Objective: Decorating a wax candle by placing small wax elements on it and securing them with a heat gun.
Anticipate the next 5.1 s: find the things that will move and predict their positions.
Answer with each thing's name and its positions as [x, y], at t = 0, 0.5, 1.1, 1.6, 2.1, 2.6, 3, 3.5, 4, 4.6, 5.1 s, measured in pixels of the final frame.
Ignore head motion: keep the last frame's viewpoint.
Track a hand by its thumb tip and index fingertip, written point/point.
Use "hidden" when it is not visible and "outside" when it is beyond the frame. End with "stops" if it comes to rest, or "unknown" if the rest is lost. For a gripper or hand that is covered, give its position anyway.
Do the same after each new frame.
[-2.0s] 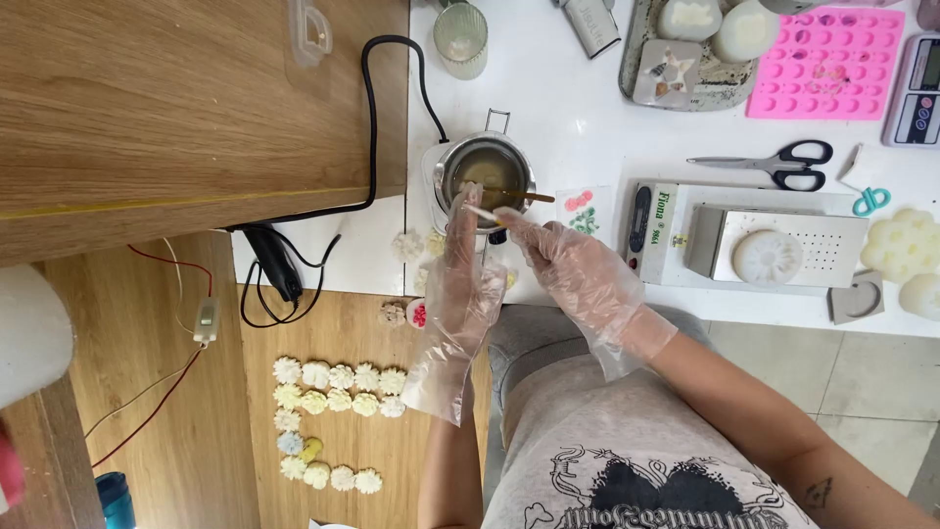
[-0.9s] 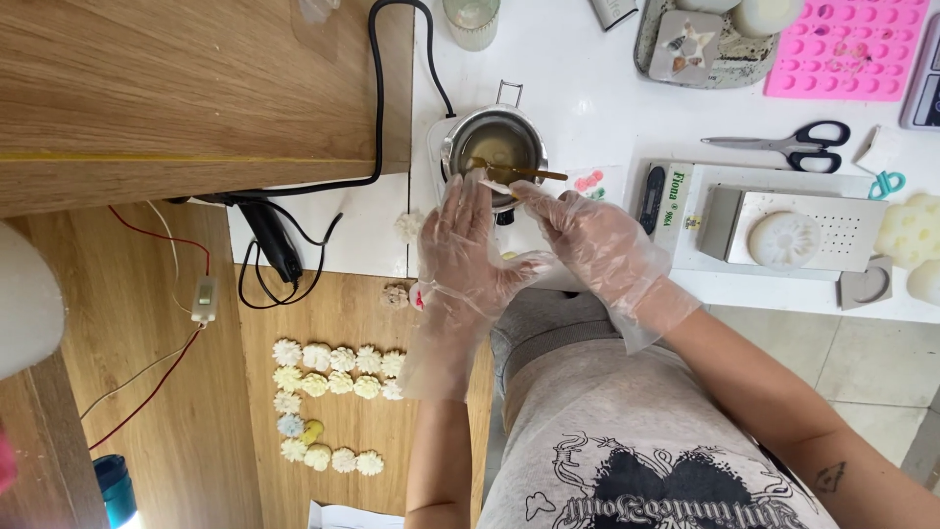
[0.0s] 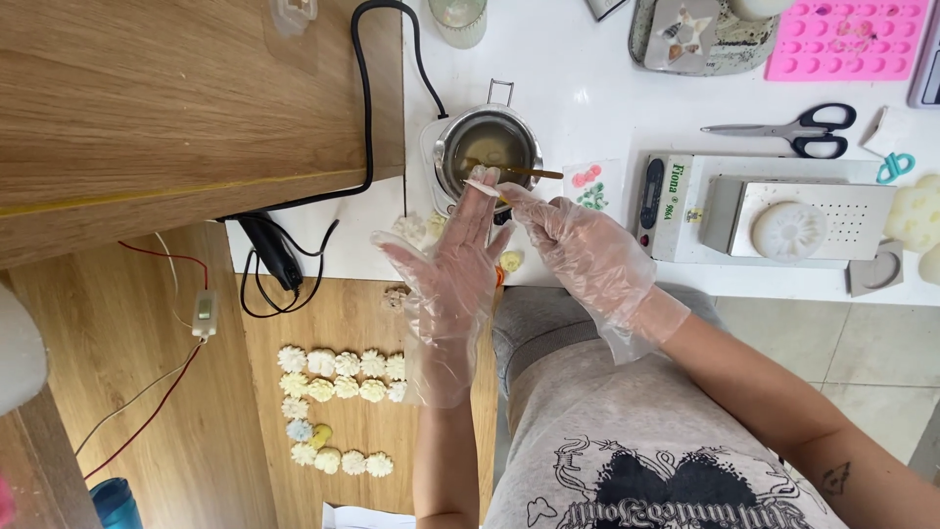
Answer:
small spatula with yellow handle and white blade: [502, 195] [508, 190] [526, 173] [513, 227] [512, 211] [525, 210] [543, 214] [504, 250] [502, 247] [542, 187] [525, 205]
left hand: [375, 246]/[478, 177] [389, 240]/[479, 183] [392, 233]/[493, 176] [467, 238]/[508, 231] [471, 243]/[520, 268] [473, 245]/[496, 268] [475, 223]/[491, 239] [455, 240]/[513, 255] [486, 239]/[526, 251] [526, 219]/[490, 248] [481, 197]/[435, 247]
right hand: [540, 231]/[512, 179] [535, 220]/[509, 174] [545, 199]/[525, 169] [552, 248]/[516, 218] [558, 242]/[513, 196] [555, 233]/[535, 206] [579, 245]/[547, 200] [552, 278]/[516, 230] [550, 279]/[513, 230] [560, 214]/[544, 179] [552, 225]/[532, 195]

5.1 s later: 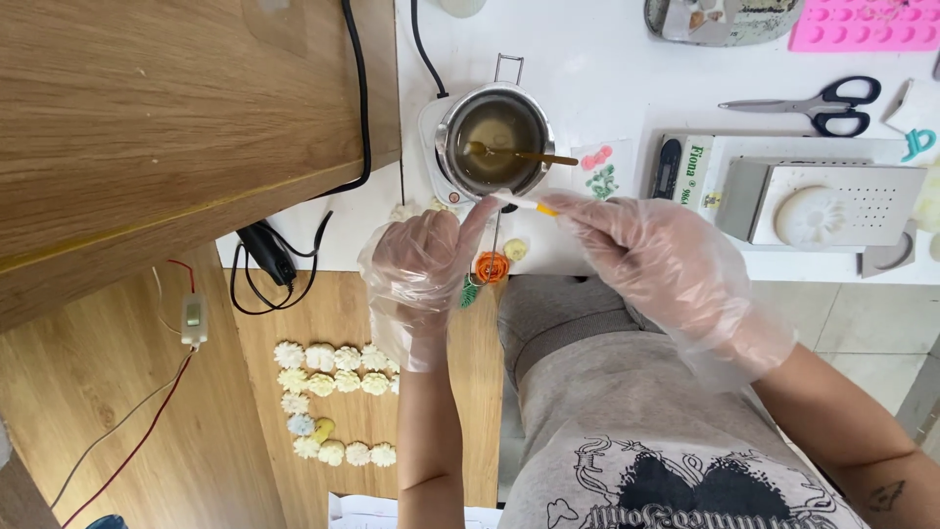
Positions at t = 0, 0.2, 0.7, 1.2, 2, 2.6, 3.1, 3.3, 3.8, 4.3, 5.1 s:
small spatula with yellow handle and white blade: [543, 209] [526, 214] [527, 206] [533, 197] [515, 207] [539, 194] [551, 207] [563, 214] [541, 205] [588, 232] outside
steel melting pot with wire handle: [495, 143] [495, 143] [495, 143] [495, 143] [495, 143] [495, 143] [483, 143] [484, 143] [476, 138] [470, 141] [427, 193]
left hand: [491, 195]/[443, 254] [487, 198]/[448, 247] [483, 192]/[450, 247] [487, 200]/[452, 241] [476, 203]/[471, 201] [471, 224]/[481, 223] [470, 213]/[496, 242] [471, 211]/[497, 238] [473, 212]/[504, 235] [481, 222]/[495, 227] [405, 320]/[392, 330]
right hand: [573, 230]/[551, 197] [559, 241]/[532, 204] [566, 236]/[531, 187] [571, 225]/[541, 177] [554, 233]/[521, 191] [554, 203]/[547, 224] [563, 219]/[565, 234] [571, 225]/[566, 241] [555, 227]/[547, 211] [600, 249]/[599, 230] outside

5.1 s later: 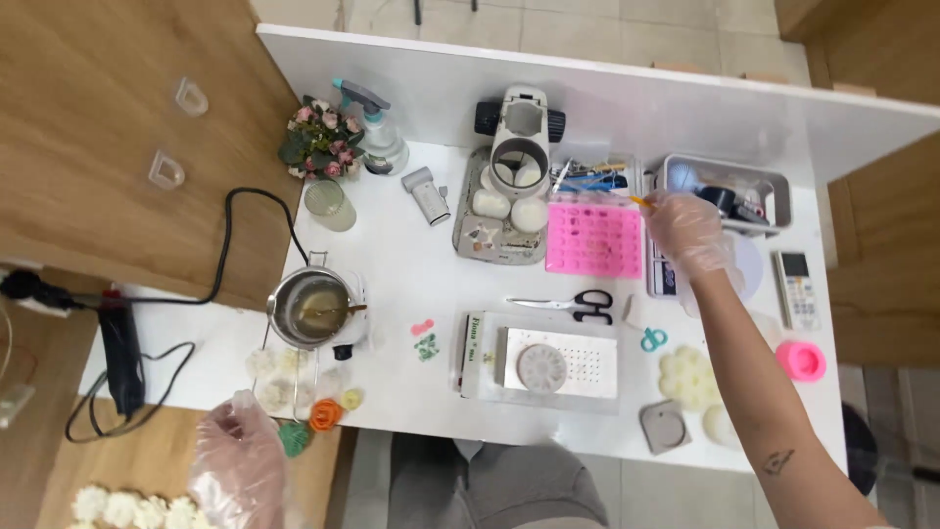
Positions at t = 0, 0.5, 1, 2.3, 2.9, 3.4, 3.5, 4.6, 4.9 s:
small spatula with yellow handle and white blade: [639, 201] [593, 164] [583, 216] hidden hidden hidden hidden hidden hidden
steel melting pot with wire handle: [311, 307] [311, 307] [311, 307] [339, 282] [342, 281] [336, 284] [334, 283] [338, 286] [346, 284]
gold stirring spoon: [338, 310] [338, 310] [338, 310] [309, 290] [310, 297] [307, 287] [302, 290] [293, 294] [305, 296]
right hand: [644, 204]/[650, 201] [605, 166]/[600, 162] [624, 243]/[620, 240] [325, 288]/[338, 294] [324, 302]/[335, 309] [309, 281]/[325, 293] [305, 290]/[316, 304] [300, 277]/[317, 303] [308, 281]/[326, 301]

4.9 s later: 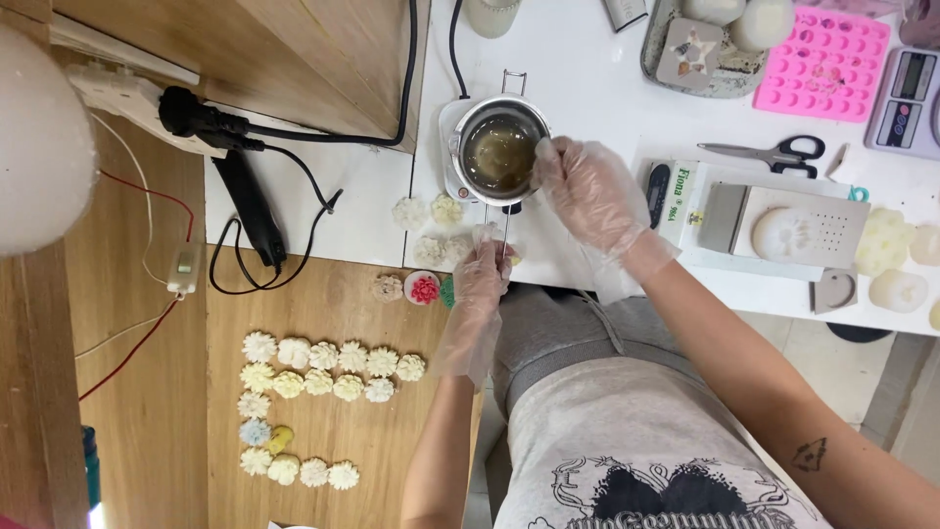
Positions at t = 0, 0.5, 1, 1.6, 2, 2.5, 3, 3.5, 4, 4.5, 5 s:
gold stirring spoon: [526, 168] [515, 140] [523, 142] [523, 122] [521, 132] [518, 130] [511, 142] [522, 131] [529, 148] [540, 145] [523, 137]
left hand: [486, 233]/[510, 254] [474, 232]/[493, 255] [468, 229]/[482, 254] [462, 230]/[477, 252] [462, 226]/[477, 250] stops
right hand: [538, 149]/[544, 174] [532, 126]/[528, 140] [537, 128]/[546, 145] [529, 106]/[534, 132] [520, 109]/[533, 142] [518, 105]/[530, 143] [519, 120]/[530, 153] [525, 115]/[531, 145] [535, 124]/[541, 153] [549, 100]/[548, 138] [536, 127]/[538, 144]

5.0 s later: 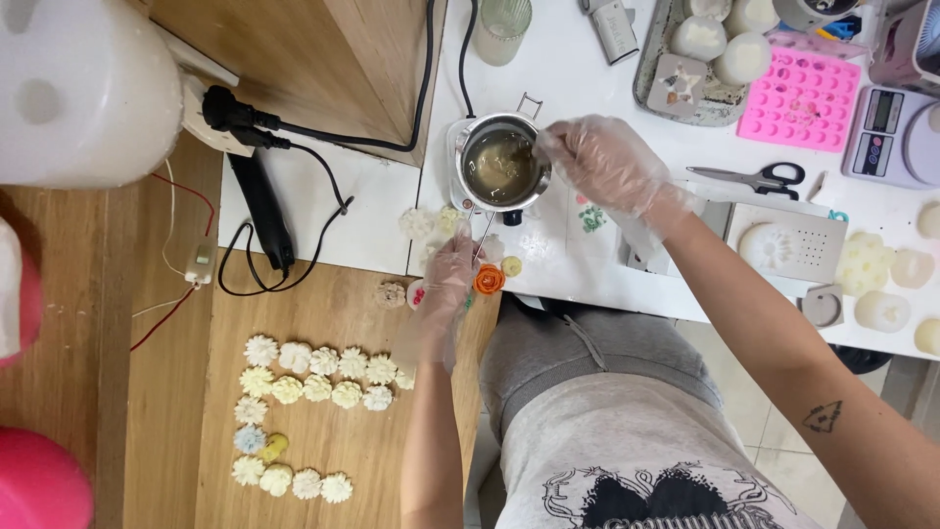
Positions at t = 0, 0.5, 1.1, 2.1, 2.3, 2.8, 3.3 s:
gold stirring spoon: [523, 150] [547, 160] [528, 161] [520, 154] [525, 157] [519, 163] [530, 134]
left hand: [466, 229]/[480, 258] [466, 231]/[479, 245] [472, 221]/[491, 239] [460, 232]/[476, 241] [456, 230]/[472, 242] [429, 236]/[420, 249] [480, 272]/[455, 266]
right hand: [535, 142]/[537, 158] [571, 156]/[561, 167] [548, 164]/[536, 168] [541, 152]/[525, 165] [541, 150]/[528, 174] [536, 148]/[526, 169] [651, 192]/[643, 166]

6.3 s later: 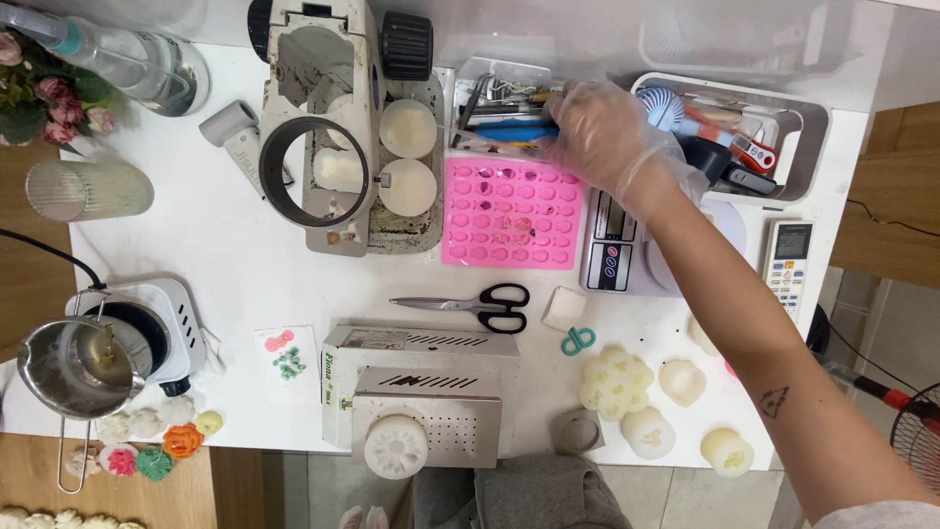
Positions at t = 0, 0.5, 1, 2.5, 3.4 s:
metal tweezers: hidden hidden [482, 82] [462, 500] [553, 188]
right hand: [538, 150]/[553, 122] [506, 111]/[516, 103] [478, 88]/[490, 91] [476, 509]/[470, 489] [546, 192]/[570, 196]

